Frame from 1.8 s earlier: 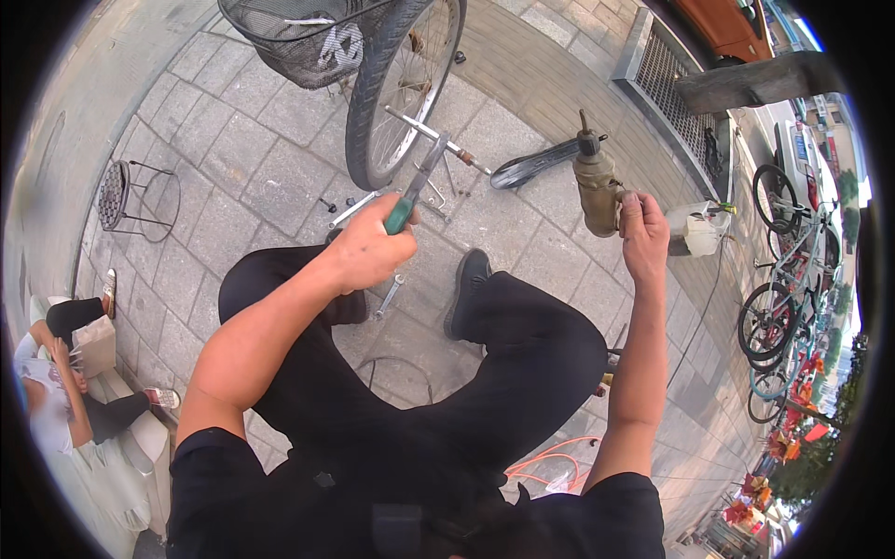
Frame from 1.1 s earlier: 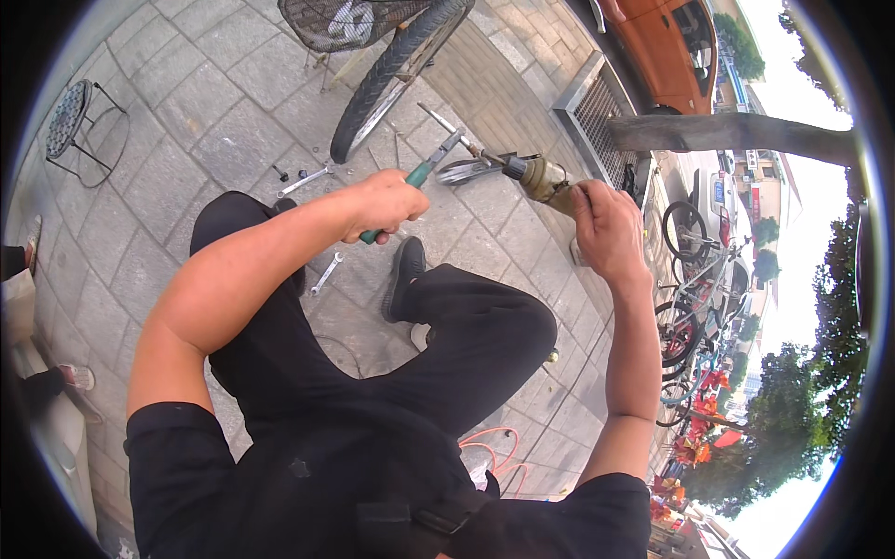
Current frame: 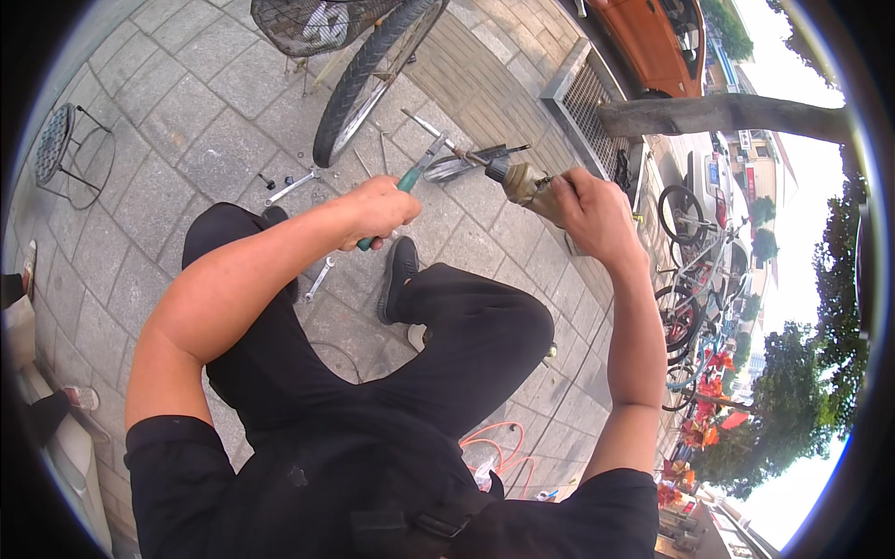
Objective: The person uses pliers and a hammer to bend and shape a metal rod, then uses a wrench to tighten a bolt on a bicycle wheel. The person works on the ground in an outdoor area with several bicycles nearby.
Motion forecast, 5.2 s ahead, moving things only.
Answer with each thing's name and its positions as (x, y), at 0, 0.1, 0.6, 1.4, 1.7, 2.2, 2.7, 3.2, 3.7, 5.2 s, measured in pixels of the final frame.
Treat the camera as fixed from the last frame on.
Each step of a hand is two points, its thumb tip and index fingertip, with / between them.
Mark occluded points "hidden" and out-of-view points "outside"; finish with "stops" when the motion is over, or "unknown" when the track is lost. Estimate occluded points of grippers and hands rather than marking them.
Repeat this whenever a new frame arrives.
green-handled pliers: (413, 176) (413, 177) (403, 177) (374, 181) (375, 169) (368, 149) (353, 157) (360, 168) (358, 166) (360, 113)
metal axle rod with rusty nut: (441, 138) (441, 139) (423, 138) (395, 144) (391, 135) (385, 119) (379, 100) (379, 117) (376, 118) (387, 62)
grimy oil bottle with nozzle: (534, 191) (531, 195) (518, 202) (495, 221) stops
silver open-end wrench: (319, 278) (319, 278) (319, 278) (319, 278) (319, 278) (319, 278) hidden hidden hidden (527, 123)
left hand: (409, 214)/(401, 214) (411, 214)/(402, 215) (407, 211)/(398, 214) (381, 225)/(384, 214) (389, 215)/(386, 207) (390, 199)/(381, 184) (360, 202)/(361, 183) (357, 207)/(365, 187) (363, 210)/(368, 191) (360, 152)/(358, 131)
right hand: (559, 182)/(571, 191) (558, 183)/(566, 191) (544, 186)/(540, 197) (481, 240)/(479, 240) (476, 238)/(474, 240) (400, 239)/(402, 234) (372, 258)/(373, 251) (328, 288)/(323, 285) (326, 286)/(323, 284) (501, 128)/(487, 124)

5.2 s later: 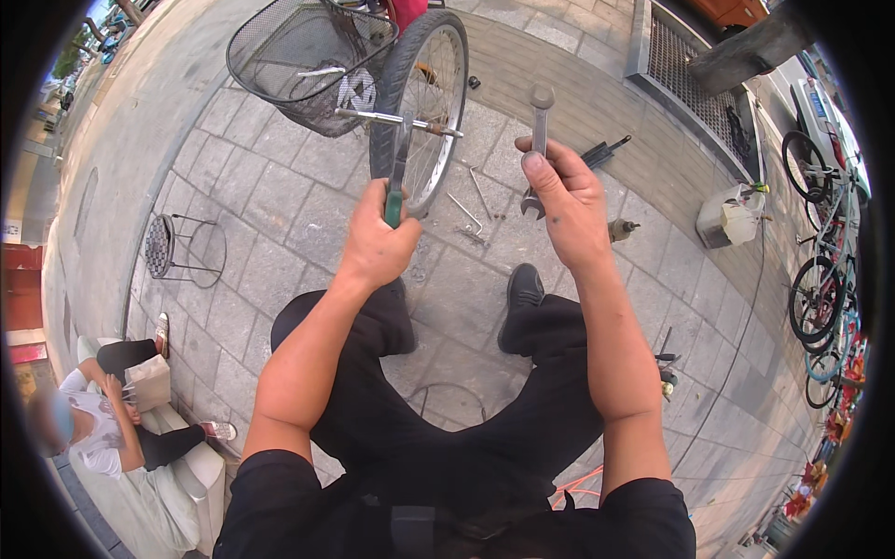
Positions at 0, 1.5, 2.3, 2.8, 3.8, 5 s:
green-handled pliers: (397, 182) (411, 195) (424, 198) (425, 199) (431, 222) (409, 214)
metal axle rod with rusty nut: (401, 122) (421, 133) (432, 139) (434, 139) (455, 171) (426, 172)
silver open-end wrench: (538, 148) (471, 213) (481, 199) (483, 200) (507, 188) (507, 211)
left hand: (408, 220)/(402, 198) (418, 229)/(408, 199) (426, 233)/(414, 201) (429, 232)/(414, 199) (430, 277)/(435, 257) (396, 237)/(395, 203)
right hand: (530, 156)/(521, 153) (460, 249)/(463, 181) (491, 200)/(467, 196) (493, 199)/(468, 196) (513, 194)/(511, 180) (500, 221)/(498, 247)

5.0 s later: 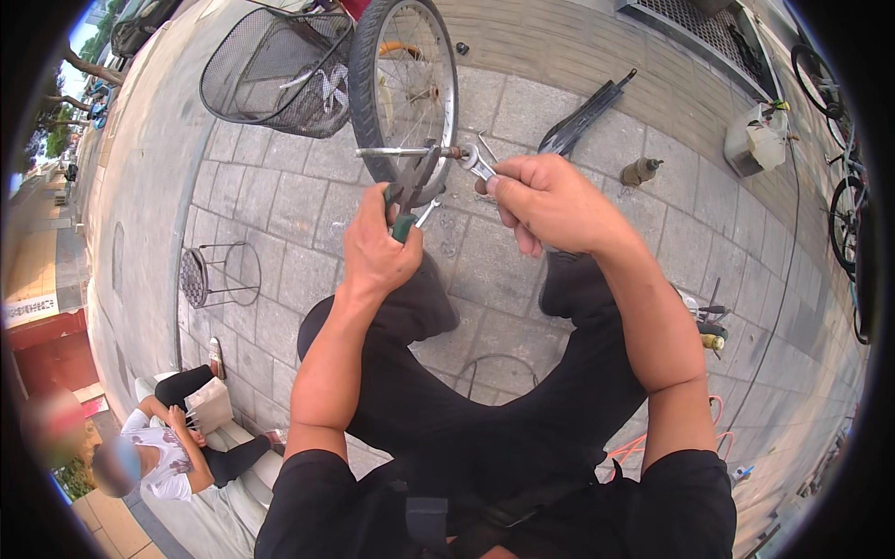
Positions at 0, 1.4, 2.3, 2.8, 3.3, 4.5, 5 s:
green-handled pliers: (410, 196) (459, 237) (463, 232) (471, 250) (465, 321) (467, 234) (480, 280)
metal axle rod with rusty nut: (417, 151) (476, 179) (470, 168) (486, 192) (503, 276) (474, 180) (500, 228)
silver open-end wrench: (489, 175) (517, 186) (511, 197) (526, 204) (541, 270) (517, 239) (548, 217)
left hand: (401, 222)/(393, 189) (453, 306)/(474, 276) (473, 274)/(472, 254) (482, 301)/(480, 291) (453, 365)/(463, 350) (464, 277)/(458, 259) (480, 335)/(487, 318)
right hand: (495, 185)/(500, 213) (516, 195)/(525, 176) (503, 208)/(500, 224) (516, 212)/(524, 201) (553, 238)/(545, 242) (510, 260)/(516, 240) (547, 218)/(534, 198)

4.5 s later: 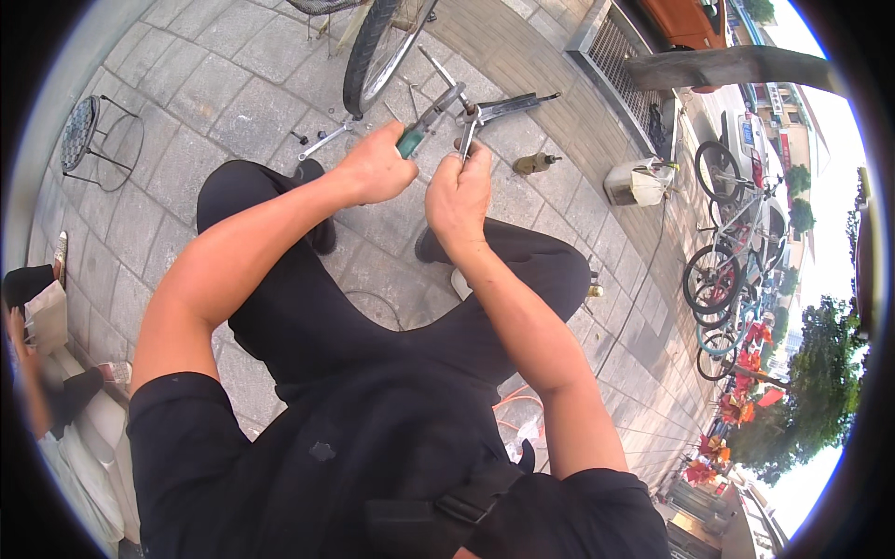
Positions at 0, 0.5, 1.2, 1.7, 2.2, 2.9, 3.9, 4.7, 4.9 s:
green-handled pliers: (421, 127) (425, 166) (404, 161) (415, 154) (434, 181) (412, 148) (422, 140) (401, 118) (400, 103)
metal axle rod with rusty nut: (452, 85) (462, 126) (428, 122) (440, 112) (477, 142) (441, 108) (449, 104) (425, 77) (419, 54)
silver open-end wrench: (467, 143) (486, 143) (453, 146) (458, 152) (490, 141) (537, 127) (520, 102) (504, 102) (485, 112)
left hand: (404, 164)/(399, 149) (409, 219)/(417, 205) (394, 197)/(389, 194) (408, 200)/(409, 191) (419, 217)/(427, 204) (409, 189)/(412, 178) (410, 194)/(419, 179) (398, 166)/(405, 145) (404, 149)/(409, 130)
right hand: (457, 155)/(461, 146) (483, 144)/(483, 124) (468, 165)/(488, 172) (438, 178)/(443, 165) (449, 139)/(450, 134) (507, 109)/(486, 121) (505, 104)/(496, 119) (503, 114)/(492, 123) (489, 124)/(485, 125)

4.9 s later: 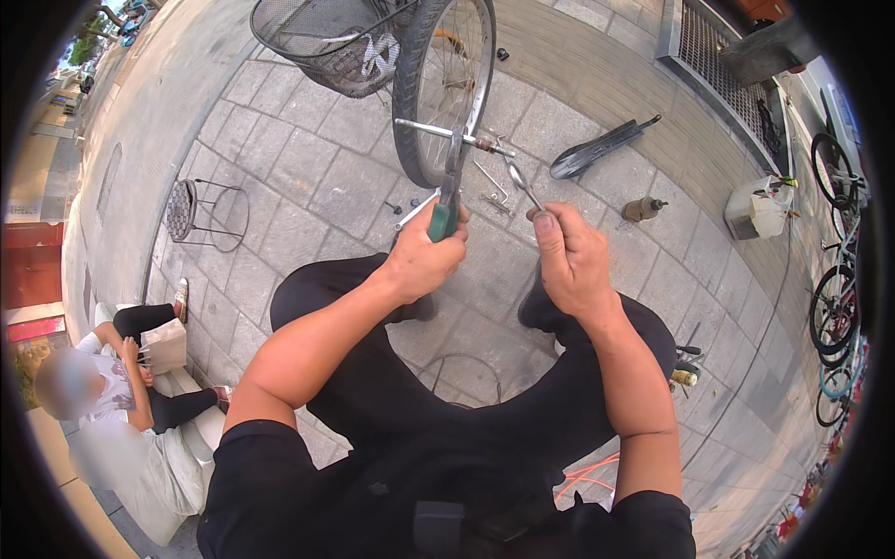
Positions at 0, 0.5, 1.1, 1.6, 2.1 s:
green-handled pliers: (447, 196) (462, 203) (472, 203) (469, 206) (476, 238)
metal axle rod with rusty nut: (456, 136) (476, 144) (484, 144) (483, 151) (503, 201)
silver open-end wrench: (533, 200) (543, 191) (534, 192) (531, 213) (591, 202)
left hand: (458, 248)/(464, 223) (468, 266)/(477, 243) (480, 265)/(481, 243) (464, 242)/(456, 212) (460, 268)/(463, 240)
right hand: (536, 218)/(538, 214) (538, 205)/(547, 200) (534, 208)/(539, 209) (528, 230)/(512, 244) (616, 167)/(597, 174)

